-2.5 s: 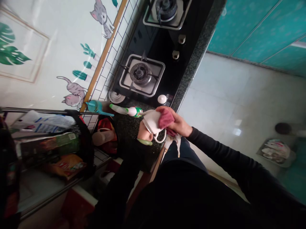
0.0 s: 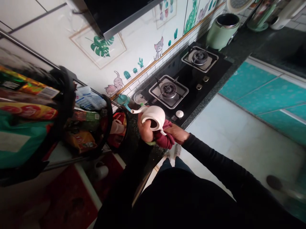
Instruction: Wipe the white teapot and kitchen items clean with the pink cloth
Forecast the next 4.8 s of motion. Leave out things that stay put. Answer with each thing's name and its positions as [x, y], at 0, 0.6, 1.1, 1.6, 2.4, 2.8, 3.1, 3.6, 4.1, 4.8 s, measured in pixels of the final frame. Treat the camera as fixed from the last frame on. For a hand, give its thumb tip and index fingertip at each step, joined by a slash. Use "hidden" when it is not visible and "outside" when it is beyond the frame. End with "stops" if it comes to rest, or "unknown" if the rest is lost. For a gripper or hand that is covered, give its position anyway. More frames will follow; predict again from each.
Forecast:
white teapot: [153, 118] [154, 119] [158, 118] [158, 120] [161, 134] [161, 133] [163, 129] stops
pink cloth: [165, 136] [177, 124] [167, 124] [176, 137] [180, 144] [183, 141] [172, 133] [179, 136] [185, 139] [167, 129]
left hand: [151, 118]/[148, 109] [152, 118]/[149, 110] [159, 118]/[155, 112] [154, 122]/[153, 112] [158, 133]/[160, 129] [157, 132]/[158, 128] unknown
right hand: [159, 133]/[158, 129] [173, 131]/[172, 120] [166, 124]/[164, 120] [173, 137]/[172, 135] [186, 132]/[178, 138] [190, 130]/[179, 136] [174, 142]/[168, 141] unknown

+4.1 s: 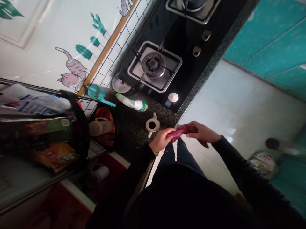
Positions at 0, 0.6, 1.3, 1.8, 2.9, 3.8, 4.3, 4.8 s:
pink cloth: [182, 131] [160, 119] [160, 121] [171, 127] [168, 125] [171, 126] [172, 126] [175, 127]
left hand: [174, 135]/[178, 133] [148, 119]/[150, 117] [144, 124]/[145, 123] [153, 114]/[155, 113] [158, 129]/[148, 122] [157, 129]/[148, 118] [157, 129]/[149, 119] [154, 128]/[145, 119]
right hand: [186, 136]/[185, 125] [158, 121]/[156, 119] [161, 117]/[160, 115] [159, 117]/[157, 116] [152, 123]/[149, 119] [156, 125]/[153, 119] [160, 127]/[156, 121] [160, 128]/[160, 128]

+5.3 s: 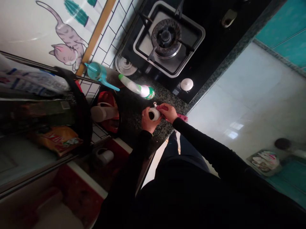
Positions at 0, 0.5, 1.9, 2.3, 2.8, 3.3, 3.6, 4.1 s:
pink cloth: [176, 119] [169, 119] [177, 118] [178, 118] [179, 117] [178, 119] [178, 120] [167, 116]

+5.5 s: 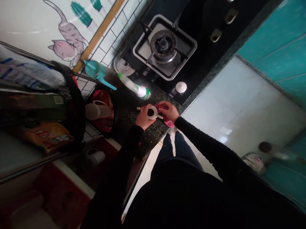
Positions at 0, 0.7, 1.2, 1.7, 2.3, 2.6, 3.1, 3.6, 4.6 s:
pink cloth: [167, 120] [169, 116] [174, 120] [176, 118] [174, 120] [174, 121] [166, 121] [168, 119] [157, 104]
left hand: [154, 119]/[152, 105] [156, 117]/[146, 104] [156, 115]/[144, 105] [150, 119]/[143, 105] [155, 116]/[146, 104] [154, 119]/[145, 104] [158, 115]/[149, 103] stops
right hand: [161, 110]/[160, 108] [168, 108]/[166, 105] [159, 118]/[156, 113] [156, 107]/[154, 102] [156, 117]/[155, 113] [157, 120]/[153, 119] [155, 103]/[152, 102] [156, 105]/[153, 99] [153, 104]/[154, 103]

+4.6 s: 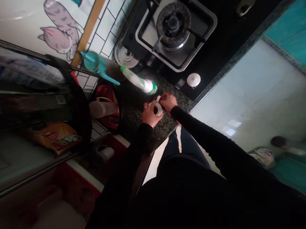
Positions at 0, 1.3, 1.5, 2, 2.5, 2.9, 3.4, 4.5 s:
pink cloth: [164, 99] [158, 103] [163, 106] [175, 122] [173, 122] [173, 122] [171, 121] [171, 115]
right hand: [159, 100]/[160, 98] [155, 103]/[153, 102] [162, 106]/[160, 106] [155, 105]/[154, 104] [154, 103]/[155, 103] [155, 103]/[156, 103] [159, 105]/[157, 103] [165, 102]/[162, 98]

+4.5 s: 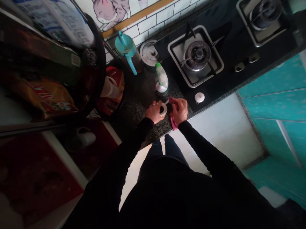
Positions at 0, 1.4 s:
pink cloth: [174, 118] [185, 122]
left hand: [163, 116]/[160, 102] [168, 120]/[161, 105]

